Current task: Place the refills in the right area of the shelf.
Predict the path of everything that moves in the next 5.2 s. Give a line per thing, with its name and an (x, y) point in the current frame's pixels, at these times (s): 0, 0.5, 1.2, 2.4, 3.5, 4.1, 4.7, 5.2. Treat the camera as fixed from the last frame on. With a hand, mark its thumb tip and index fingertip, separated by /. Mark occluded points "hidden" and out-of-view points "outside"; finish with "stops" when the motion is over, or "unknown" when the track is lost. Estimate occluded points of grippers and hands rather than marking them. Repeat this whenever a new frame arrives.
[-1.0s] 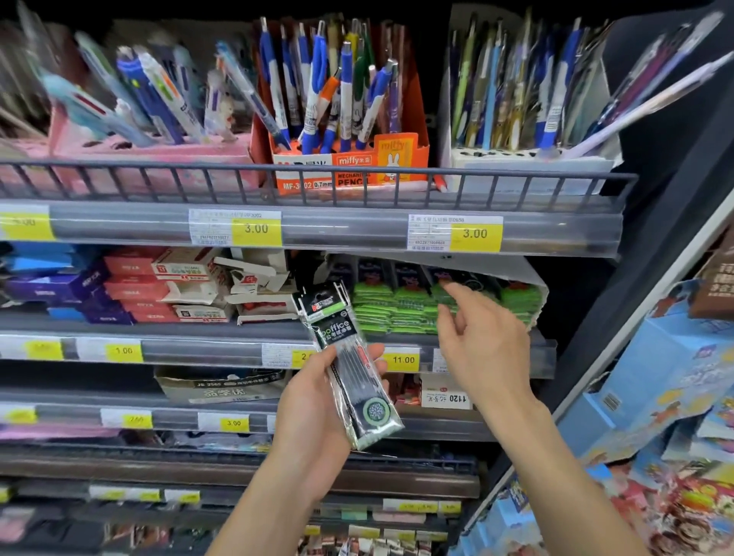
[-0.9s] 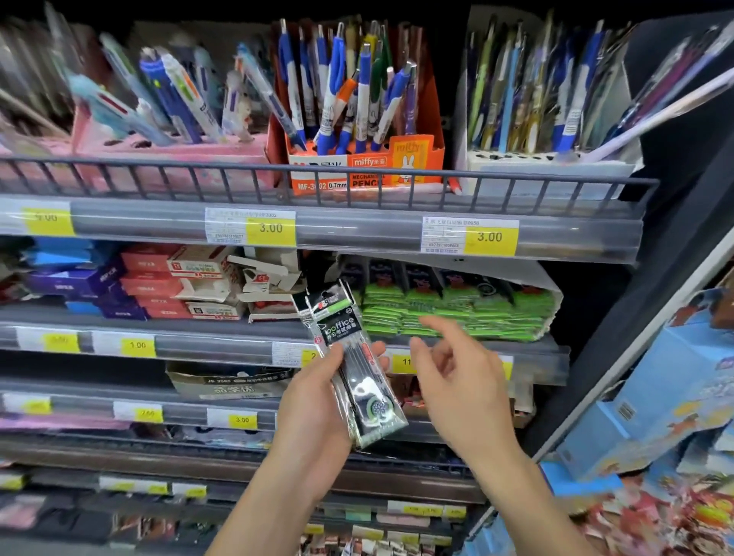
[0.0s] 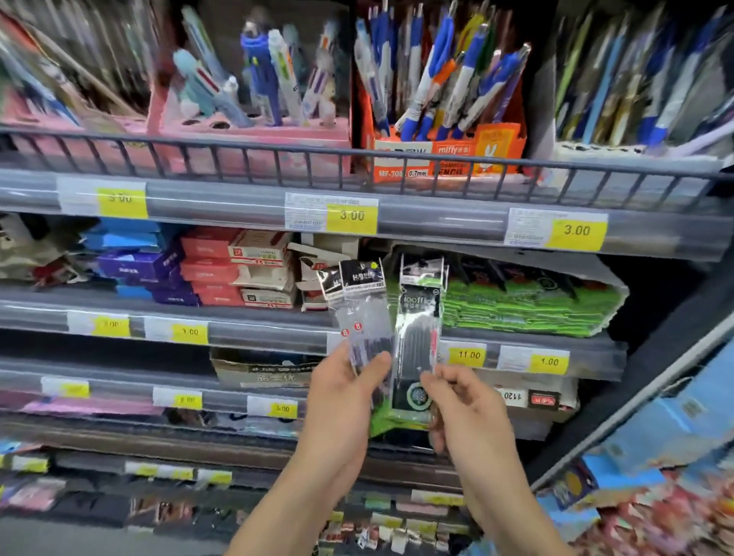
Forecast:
black and green office refill pack: (417, 337) (402, 293) (401, 282) (405, 276) (405, 276) hidden hidden hidden
clear refill packs with green ends: (367, 342) (341, 356) (354, 340) (358, 341) (485, 323) (493, 285) (494, 275) (494, 275)
left hand: (386, 354)/(391, 339) (363, 359)/(376, 347) (376, 341)/(390, 328) (372, 340)/(384, 330) (455, 328)/(474, 328) (473, 303)/(460, 275) (479, 291)/(455, 273) (421, 294)/(417, 286)
right hand: (422, 369)/(419, 381) (420, 298)/(419, 322) (415, 269)/(412, 293) (451, 298)/(446, 268) (517, 358)/(509, 327) (509, 282)/(494, 281) (520, 292)/(519, 281) (503, 294)/(503, 288)

